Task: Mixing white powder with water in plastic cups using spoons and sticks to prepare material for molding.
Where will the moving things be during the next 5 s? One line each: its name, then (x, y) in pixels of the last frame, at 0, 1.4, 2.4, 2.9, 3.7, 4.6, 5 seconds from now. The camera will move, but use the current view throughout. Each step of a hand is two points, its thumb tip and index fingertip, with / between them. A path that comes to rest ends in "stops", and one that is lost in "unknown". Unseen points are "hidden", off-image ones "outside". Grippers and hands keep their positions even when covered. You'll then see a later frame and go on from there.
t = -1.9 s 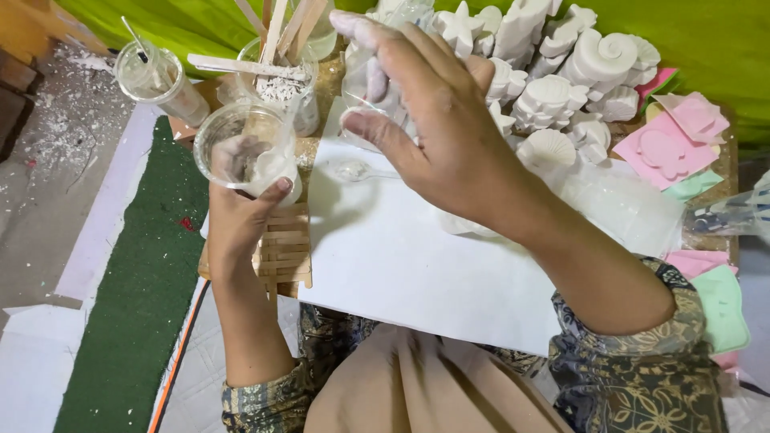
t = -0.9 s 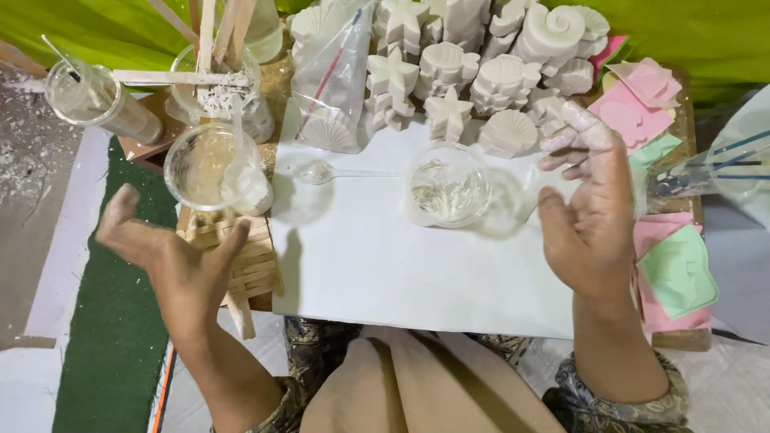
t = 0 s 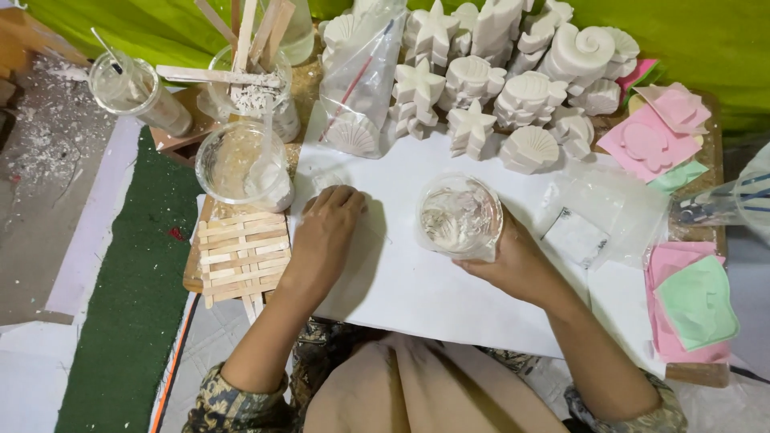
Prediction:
small clear plastic spoon: (327, 183) (328, 199) (334, 201) (335, 200) (339, 210) stops
plaster-coated wooden stirring sticks: (217, 76) hidden (276, 64) (289, 65) (273, 50) (257, 13) outside
left hand: (355, 213)/(361, 209) (356, 237)/(362, 240) (358, 236)/(364, 236) (358, 236)/(363, 236) (160, 91)/(154, 92) (247, 91)/(228, 84) (241, 75)/(225, 82)
right hand: (458, 256)/(470, 191) (204, 44)/(218, 40) (303, 45)/(306, 47) (313, 41)/(317, 48) (277, 21)/(267, 10) outside outside

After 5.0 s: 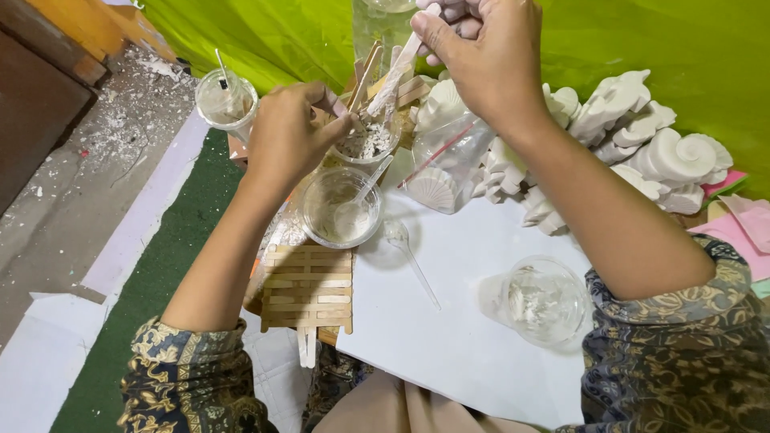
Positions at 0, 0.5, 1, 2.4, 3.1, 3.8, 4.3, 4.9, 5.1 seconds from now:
plaster-coated wooden stirring sticks: (401, 63) (380, 83) (376, 79) (411, 74) (408, 74) (380, 73) (453, 93) (589, 182) (603, 229)
left hand: (355, 119)/(339, 123) (348, 114)/(342, 106) (361, 115)/(356, 116) (348, 110)/(333, 106) (340, 110)/(331, 122) (350, 107)/(333, 129) (419, 153)/(427, 161) (541, 237)/(527, 252) (557, 252)/(546, 267)
right hand: (417, 16)/(433, 30) (387, 35)/(402, 46) (371, 35)/(405, 50) (412, 35)/(412, 25) (415, 35)/(431, 43) (398, 15)/(410, 22) (480, 40)/(484, 30) (633, 179)/(664, 134) (695, 229)/(683, 231)

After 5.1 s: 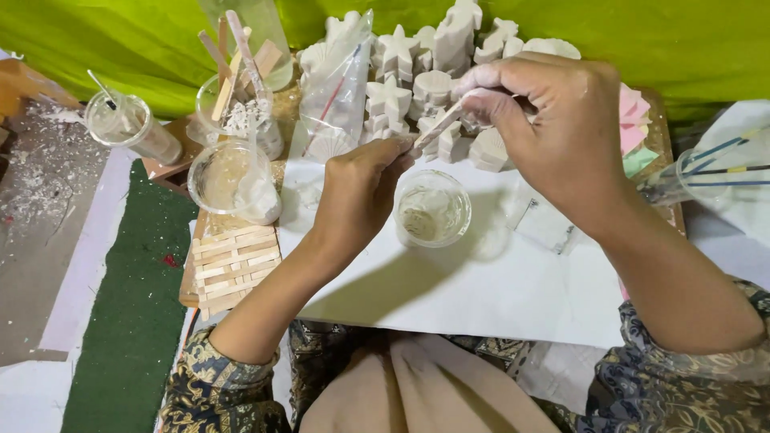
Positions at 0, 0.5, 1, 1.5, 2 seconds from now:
plaster-coated wooden stirring sticks: (440, 125) (447, 202) (439, 206) stops
left hand: (406, 154)/(401, 169) (399, 201)/(387, 161) (365, 235)/(363, 222) (344, 249)/(329, 237) (320, 250)/(321, 242)
right hand: (466, 88)/(461, 93) (466, 180)/(476, 177) (454, 193)/(455, 186) (370, 94)/(366, 73) outside

